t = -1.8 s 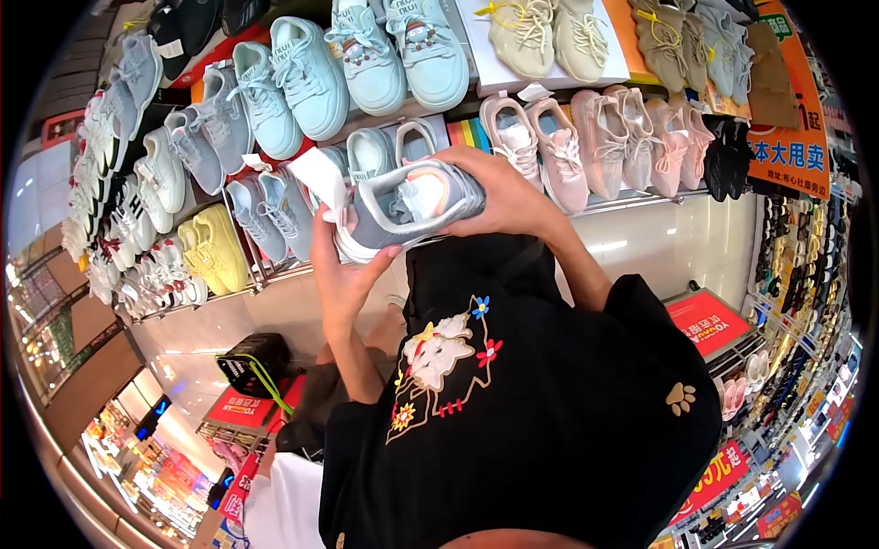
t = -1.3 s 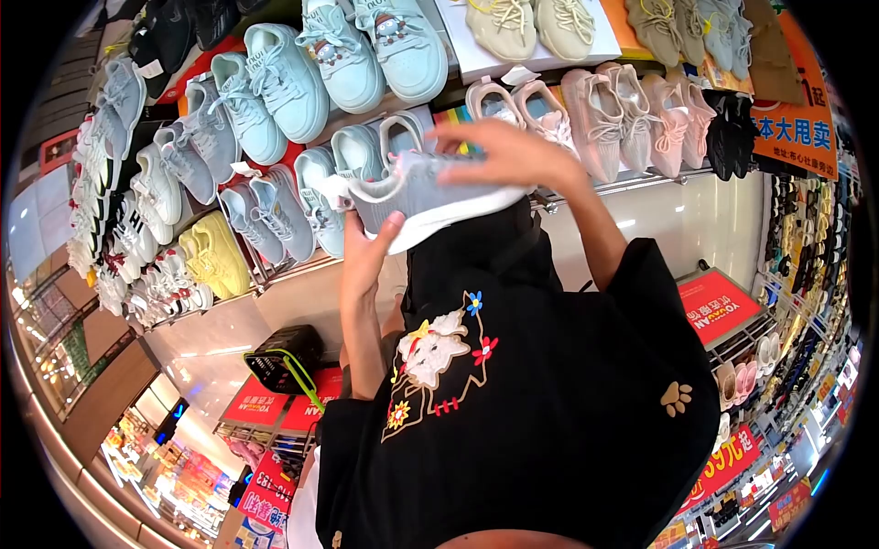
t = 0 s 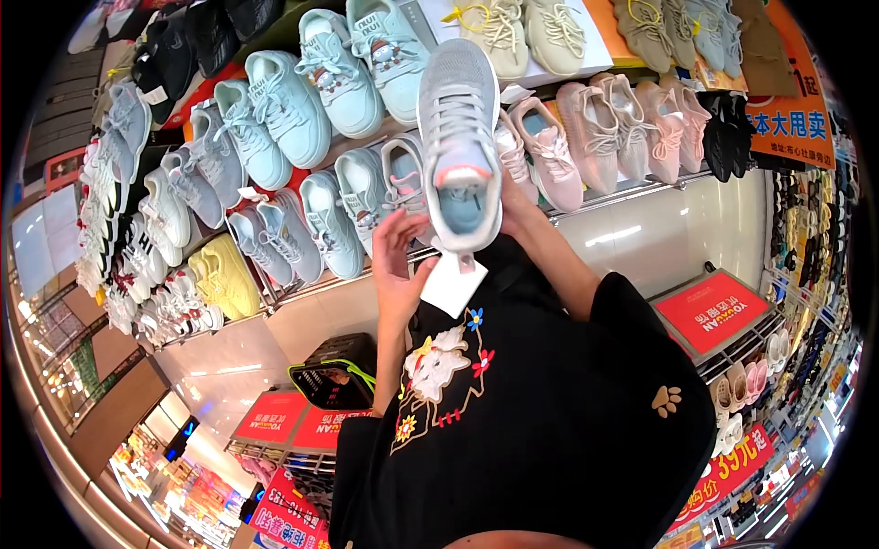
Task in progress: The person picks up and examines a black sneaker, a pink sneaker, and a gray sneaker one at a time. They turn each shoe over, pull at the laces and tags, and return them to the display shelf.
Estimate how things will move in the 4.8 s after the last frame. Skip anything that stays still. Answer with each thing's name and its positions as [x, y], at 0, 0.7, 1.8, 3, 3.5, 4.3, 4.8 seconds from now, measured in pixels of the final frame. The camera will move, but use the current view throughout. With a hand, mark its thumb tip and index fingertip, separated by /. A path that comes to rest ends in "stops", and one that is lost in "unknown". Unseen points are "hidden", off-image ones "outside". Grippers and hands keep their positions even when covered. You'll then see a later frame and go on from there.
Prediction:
gray knit sneaker with white sole: [459, 144] [445, 171] [432, 174] [386, 221] [387, 222] [398, 184] [410, 160]
left hand: [439, 256]/[402, 211] [420, 234]/[407, 212] [440, 241]/[410, 216] [362, 228]/[336, 206] [364, 232]/[328, 212] [355, 221]/[363, 203] [397, 234]/[432, 209]
right hand: [492, 153]/[436, 162] [483, 164]/[425, 168] [468, 159]/[419, 175] [415, 247]/[404, 182] [414, 240]/[399, 185] [427, 177]/[392, 186] [415, 158]/[377, 188]

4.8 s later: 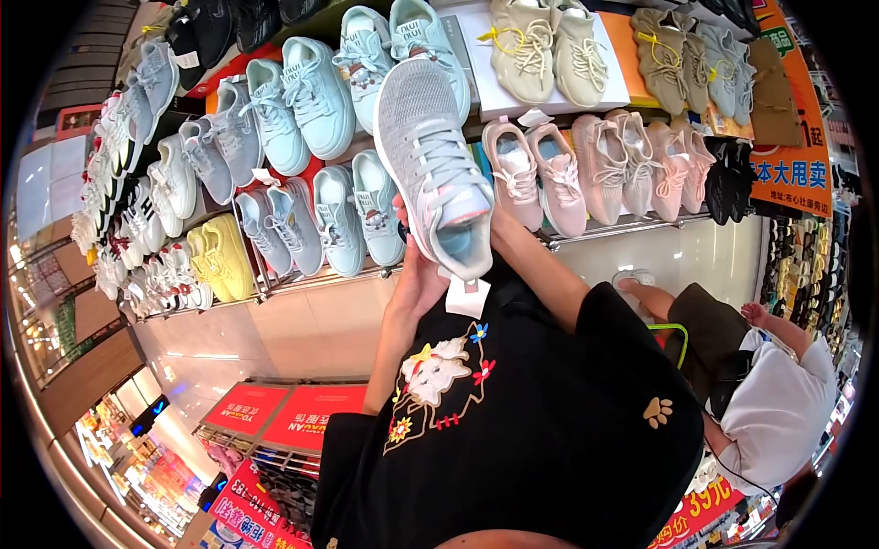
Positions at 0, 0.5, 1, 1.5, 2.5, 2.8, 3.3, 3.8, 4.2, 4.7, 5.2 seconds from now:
gray knit sneaker with white sole: [433, 165] [428, 177] [430, 186] [424, 200] [377, 184] [367, 191] [363, 204] [363, 204] [384, 200] [393, 200] [391, 202]
left hand: [410, 234]/[445, 216] [390, 241]/[459, 232] [392, 264]/[475, 240] [404, 262]/[468, 243] [434, 220]/[414, 197] [434, 226]/[406, 201] [411, 237]/[406, 206] [379, 237]/[403, 201] [372, 240]/[419, 199] [370, 242]/[422, 204] [366, 244]/[425, 207]
right hand: [438, 163]/[397, 186] [451, 165]/[406, 188] [449, 173]/[405, 203] [443, 174]/[399, 196] [465, 184]/[442, 177] [460, 188]/[458, 166] [449, 202]/[450, 172] [442, 201]/[441, 188] [445, 200]/[445, 189] [445, 202]/[438, 173] [446, 202]/[443, 183]

